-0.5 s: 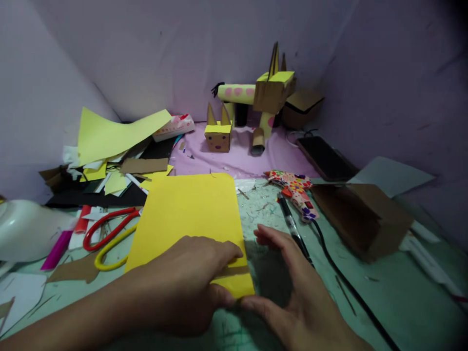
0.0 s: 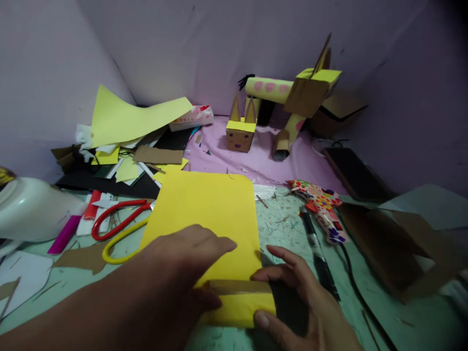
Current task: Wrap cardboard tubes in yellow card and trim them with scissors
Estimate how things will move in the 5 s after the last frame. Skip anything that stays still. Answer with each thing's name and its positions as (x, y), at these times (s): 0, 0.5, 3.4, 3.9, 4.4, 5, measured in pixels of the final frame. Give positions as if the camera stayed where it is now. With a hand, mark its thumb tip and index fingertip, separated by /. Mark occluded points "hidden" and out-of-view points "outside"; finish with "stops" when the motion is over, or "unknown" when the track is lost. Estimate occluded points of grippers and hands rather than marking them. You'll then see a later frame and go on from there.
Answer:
yellow card sheet: (205, 229) (200, 234) (240, 205) (238, 205) (237, 204) (212, 213)
left hand: (210, 284)/(240, 261) (210, 298)/(216, 289) unknown
right hand: (260, 307)/(270, 251) (262, 307)/(271, 251) (273, 249)/(256, 208) (270, 247)/(256, 207) (269, 242)/(254, 227) (249, 286)/(249, 250)

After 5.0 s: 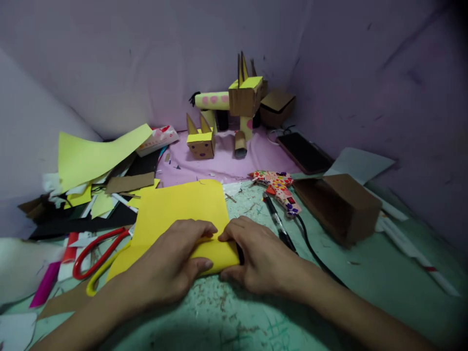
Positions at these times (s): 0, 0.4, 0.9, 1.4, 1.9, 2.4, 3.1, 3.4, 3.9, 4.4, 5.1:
yellow card sheet: (181, 222) (174, 226) (172, 229) (172, 226) (176, 226) (196, 221) (197, 220) (190, 227) (176, 237) (170, 201) (165, 223)
left hand: (202, 258)/(213, 239) (196, 266)/(206, 255) (193, 265)/(203, 254) (208, 267)/(215, 249) (210, 262)/(215, 248) (216, 270)/(215, 245) (218, 263)/(220, 244) (213, 266)/(213, 249) (198, 280)/(218, 258) (199, 283)/(207, 246) (178, 271)/(180, 237)
right hand: (226, 278)/(222, 246) (224, 271)/(220, 243) (223, 264)/(218, 246) (224, 264)/(219, 241) (244, 206)/(237, 199) (239, 215)/(233, 198) (240, 213)/(235, 198) (243, 214)/(240, 203) (224, 268)/(207, 257) (218, 289)/(215, 236) (213, 291)/(204, 247)

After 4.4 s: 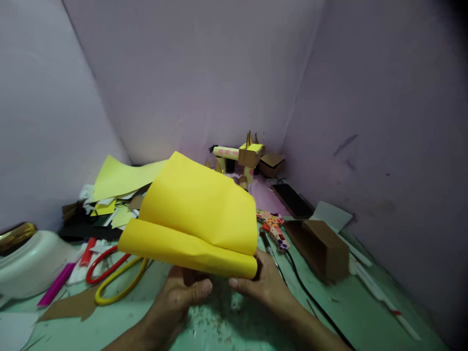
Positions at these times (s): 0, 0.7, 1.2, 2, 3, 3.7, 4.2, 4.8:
yellow card sheet: (197, 216) (192, 233) (200, 230) (201, 245) (207, 232) (202, 240) (214, 224) (216, 235)
left hand: (213, 280)/(217, 258) (198, 268)/(198, 247) (201, 270)/(203, 244) (205, 268)/(205, 242) (211, 263)/(220, 250) (188, 247)/(187, 230) (166, 233)/(164, 221) (168, 239)/(166, 238)
right hand: (226, 286)/(224, 250) (223, 286)/(215, 257) (225, 282)/(218, 261) (226, 273)/(220, 258) (227, 279)/(215, 265) (228, 286)/(213, 271) (246, 261)/(239, 243) (244, 261)/(244, 250)

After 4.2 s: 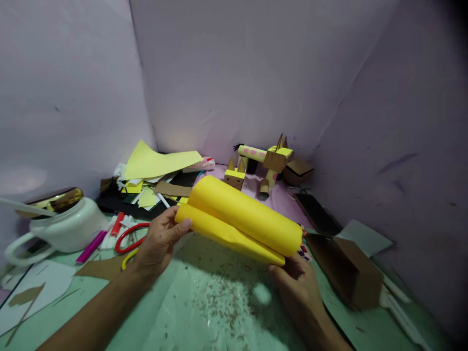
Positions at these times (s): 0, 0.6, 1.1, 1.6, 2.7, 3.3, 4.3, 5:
yellow card sheet: (240, 220) (240, 232) (249, 241) (225, 272) (215, 253) (221, 243) (228, 232) (224, 223)
left hand: (197, 219)/(193, 208) (194, 226)/(192, 224) unknown
right hand: (267, 264)/(261, 244) (265, 264)/(265, 253) (277, 283)/(281, 279) (269, 283)/(270, 288) (267, 262)/(262, 238) (263, 249)/(259, 245) (263, 238)/(264, 242) (250, 226)/(255, 235)

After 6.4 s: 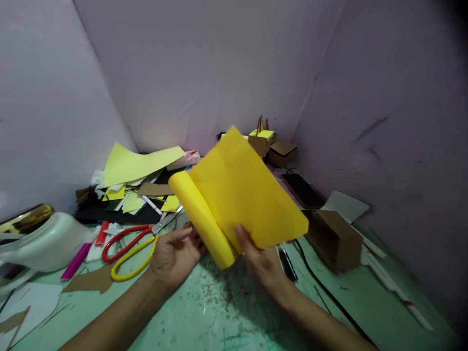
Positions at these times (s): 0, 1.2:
yellow card sheet: (233, 200) (208, 214)
right hand: (237, 226)/(230, 211) (212, 260)/(210, 229)

